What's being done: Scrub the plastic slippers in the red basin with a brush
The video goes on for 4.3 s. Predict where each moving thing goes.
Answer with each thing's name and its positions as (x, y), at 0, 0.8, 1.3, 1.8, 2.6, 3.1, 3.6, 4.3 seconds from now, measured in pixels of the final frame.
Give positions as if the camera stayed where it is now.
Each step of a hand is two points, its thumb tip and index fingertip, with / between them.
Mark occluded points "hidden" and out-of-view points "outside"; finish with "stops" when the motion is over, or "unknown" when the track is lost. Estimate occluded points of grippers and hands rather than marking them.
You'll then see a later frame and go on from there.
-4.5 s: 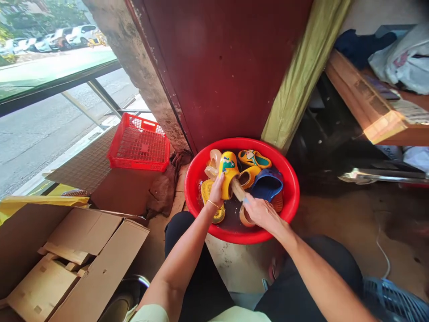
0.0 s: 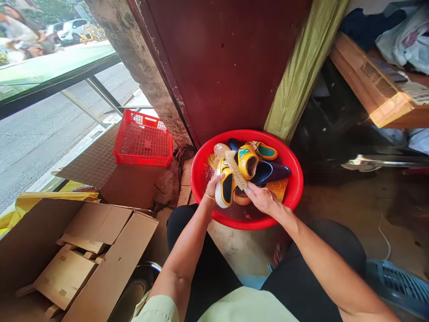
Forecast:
scrub brush: (236, 172) (242, 187) (237, 195) (275, 167) (274, 167) (264, 174) (267, 169) (271, 162)
yellow clog with green cartoon: (247, 160) (247, 160) (247, 160) (247, 160) (247, 160) (247, 160) (242, 166) (248, 175)
yellow sandal with blue insole: hidden (238, 178) (226, 169) (226, 170) (225, 173) (231, 171) (222, 176) (222, 176)
right hand: (248, 190)/(244, 181) (247, 193)/(244, 191) (252, 211)/(245, 209) (283, 188)/(280, 189) (277, 188)/(278, 184) (270, 195)/(271, 190) unknown

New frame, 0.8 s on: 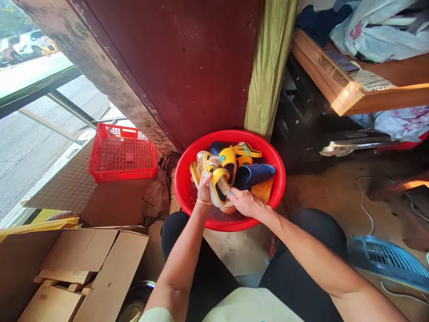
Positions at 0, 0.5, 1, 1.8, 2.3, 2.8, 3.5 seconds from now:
scrub brush: (226, 189) (221, 197) (255, 164) (256, 163) (247, 172) (249, 167) (252, 159)
yellow clog with green cartoon: (227, 164) (227, 164) (227, 164) (227, 164) (227, 164) (224, 167) (228, 176)
yellow sandal with blue insole: (216, 182) (205, 174) (206, 175) (208, 177) (209, 176) (200, 182) (200, 182)
left hand: (214, 174)/(214, 165) (199, 171)/(197, 165) unknown
right hand: (231, 195)/(229, 192) (237, 212)/(232, 210) (265, 184)/(263, 184) (262, 184)/(263, 179) (255, 191)/(256, 186) unknown

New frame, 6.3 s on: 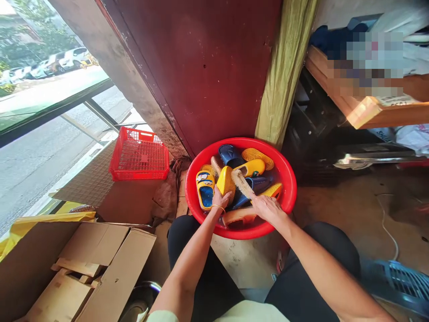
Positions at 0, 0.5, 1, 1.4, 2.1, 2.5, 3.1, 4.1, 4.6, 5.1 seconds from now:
scrub brush: (243, 184) (229, 199) (259, 166) (269, 179) (265, 178) (257, 168) (244, 176) (238, 180) (251, 171) (241, 176)
yellow clog with green cartoon: (225, 183) (228, 182) (232, 181) (236, 180) stops
yellow sandal with blue insole: (205, 189) (205, 189) (205, 189) (205, 189) (205, 189) (205, 189) (205, 189) (205, 189) (205, 189) (214, 193)
dark blue slipper: (253, 189) (253, 189) (253, 189) (256, 188) (253, 186) (248, 188) (247, 194) (247, 178) (246, 167) (246, 167)
right hand: (254, 201)/(250, 193) (246, 213)/(238, 202) (268, 186)/(265, 178) (281, 197)/(274, 191) (275, 195)/(269, 190) (268, 195)/(264, 182) (259, 201)/(253, 189) (252, 202)/(245, 192) (265, 194)/(259, 182) (252, 196)/(247, 186)

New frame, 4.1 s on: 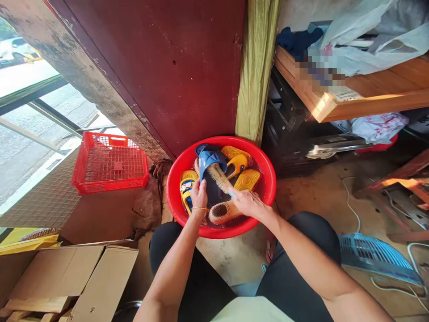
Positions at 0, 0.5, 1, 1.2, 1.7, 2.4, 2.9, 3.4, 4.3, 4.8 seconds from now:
scrub brush: (221, 179) (232, 169) (224, 175) (221, 173) (227, 175) (221, 195) (221, 202) (219, 193) (224, 177) (218, 183)
yellow sandal with blue insole: (188, 191) (188, 191) (195, 197) (193, 199) (198, 191) (204, 189) (204, 192) (211, 190) (214, 173) (214, 173)
dark blue slipper: (224, 177) (221, 167) stops
right hand: (236, 200)/(228, 190) (247, 191)/(241, 180) (236, 193)/(231, 184) (236, 194)/(230, 184) (242, 191)/(236, 181) (238, 211)/(230, 202) (241, 214)/(230, 210) (234, 205)/(224, 195) (243, 198)/(235, 187) (235, 199)/(230, 188)

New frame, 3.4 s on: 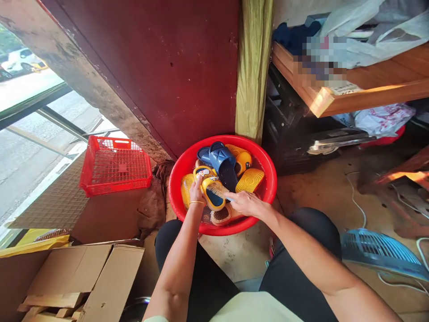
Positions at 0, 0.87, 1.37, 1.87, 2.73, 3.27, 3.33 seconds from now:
scrub brush: (220, 191) (224, 175) (218, 181) (220, 182) (230, 161) (233, 170) (233, 169)
yellow sandal with blue insole: (211, 188) (214, 172) stops
yellow sandal with blue insole: (188, 190) (188, 190) (191, 185) (198, 183) (214, 177) (209, 184) (209, 184)
left hand: (202, 174)/(204, 174) (210, 178)/(209, 178) (204, 192)/(188, 186) unknown
right hand: (235, 202)/(225, 193) (243, 195)/(235, 184) (236, 196)/(230, 186) (236, 194)/(230, 186) (246, 184)/(242, 172) (248, 188)/(243, 177) (250, 188)/(244, 176)

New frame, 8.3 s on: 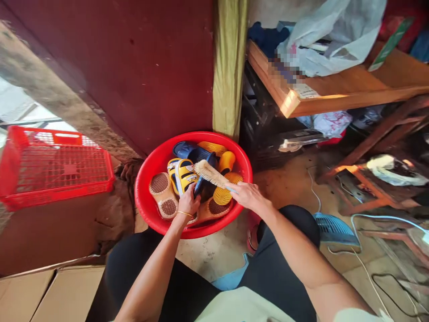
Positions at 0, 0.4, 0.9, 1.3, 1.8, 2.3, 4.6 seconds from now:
scrub brush: (213, 175) (212, 165) (204, 178) (209, 161) (242, 172) (234, 179) (206, 207)
dark blue slipper: (204, 175) (190, 170) (187, 172) (186, 168) (165, 171) stops
left hand: (198, 195)/(198, 184) (187, 186)/(185, 184) (185, 183)/(183, 182) (185, 184)/(188, 184) (185, 182)/(175, 173) (226, 199)/(219, 187) unknown
right hand: (233, 192)/(226, 182) (223, 191)/(219, 181) (218, 200)/(213, 189) (220, 187)/(216, 175) (247, 182)/(246, 185) (242, 188)/(241, 194) (229, 219)/(220, 218)

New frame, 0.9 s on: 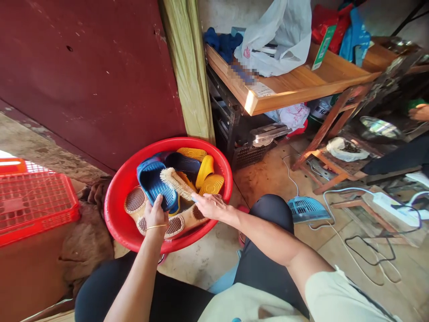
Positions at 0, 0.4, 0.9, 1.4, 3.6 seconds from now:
scrub brush: (180, 185) (182, 168) (218, 172) (211, 180) (185, 215)
dark blue slipper: (158, 183) (155, 179) (131, 187) stops
yellow slipper with green insole: (211, 186) (211, 186) (211, 186) (203, 190) hidden
left hand: (159, 195)/(157, 194) (159, 196)/(163, 195) (159, 194)/(145, 187) (207, 202)/(198, 192) unknown
right hand: (197, 205)/(191, 195) (197, 192)/(193, 180) (224, 182)/(224, 185) (219, 189)/(220, 194) (211, 222)/(201, 223)

